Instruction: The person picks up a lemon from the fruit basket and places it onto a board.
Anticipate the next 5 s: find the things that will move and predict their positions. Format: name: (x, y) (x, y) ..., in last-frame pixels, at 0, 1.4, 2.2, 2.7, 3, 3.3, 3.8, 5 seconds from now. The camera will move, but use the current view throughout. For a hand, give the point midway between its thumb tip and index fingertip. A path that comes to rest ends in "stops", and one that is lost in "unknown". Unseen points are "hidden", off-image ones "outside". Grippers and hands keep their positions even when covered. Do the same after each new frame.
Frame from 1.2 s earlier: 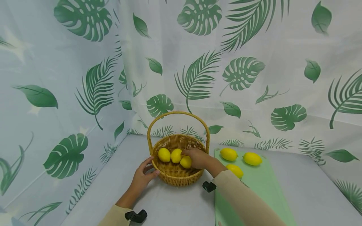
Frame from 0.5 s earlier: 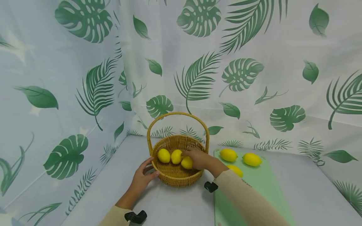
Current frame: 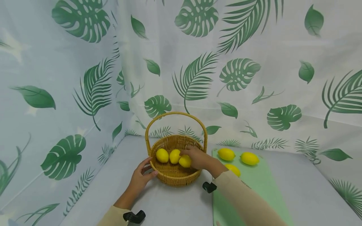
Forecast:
yellow lemon: (185, 161) (187, 162) (191, 162) (196, 162) (199, 162) (203, 161) (211, 160) (229, 165)
right hand: (193, 159) (194, 161) (197, 161) (201, 161) (204, 161) (208, 161) (215, 161) (235, 165)

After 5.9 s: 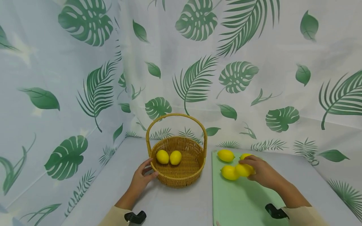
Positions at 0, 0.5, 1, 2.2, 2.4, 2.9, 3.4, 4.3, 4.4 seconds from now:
yellow lemon: (244, 170) (250, 171) (252, 173) stops
right hand: (249, 170) (254, 172) (256, 174) (259, 177) (259, 177) (257, 177) (256, 174) (250, 172) (247, 172)

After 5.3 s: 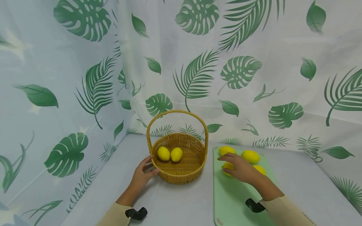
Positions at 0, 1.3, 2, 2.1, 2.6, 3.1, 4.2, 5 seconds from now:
right hand: (225, 165) (204, 162) (198, 158) (197, 158) (192, 158) (188, 155) (180, 152) (184, 156)

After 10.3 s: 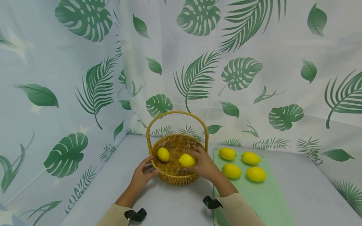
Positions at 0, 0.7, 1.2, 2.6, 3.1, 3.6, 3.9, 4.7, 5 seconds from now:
yellow lemon: (187, 160) (193, 163) (197, 166) (209, 175) (216, 180) (222, 183) (226, 185) (231, 189) (232, 190)
right hand: (190, 159) (195, 162) (199, 165) (212, 175) (218, 180) (224, 182) (228, 184) (233, 189) (234, 190)

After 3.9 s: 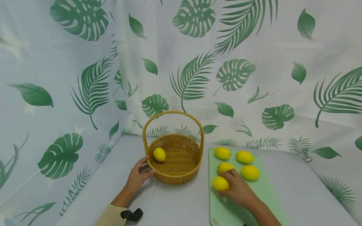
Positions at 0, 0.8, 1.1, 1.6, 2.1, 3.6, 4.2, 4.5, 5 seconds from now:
yellow lemon: (221, 183) (226, 187) (227, 188) (228, 190) (229, 190) stops
right hand: (223, 182) (228, 187) (229, 188) (230, 190) (230, 191) (233, 193) (231, 188) (229, 186) (220, 179)

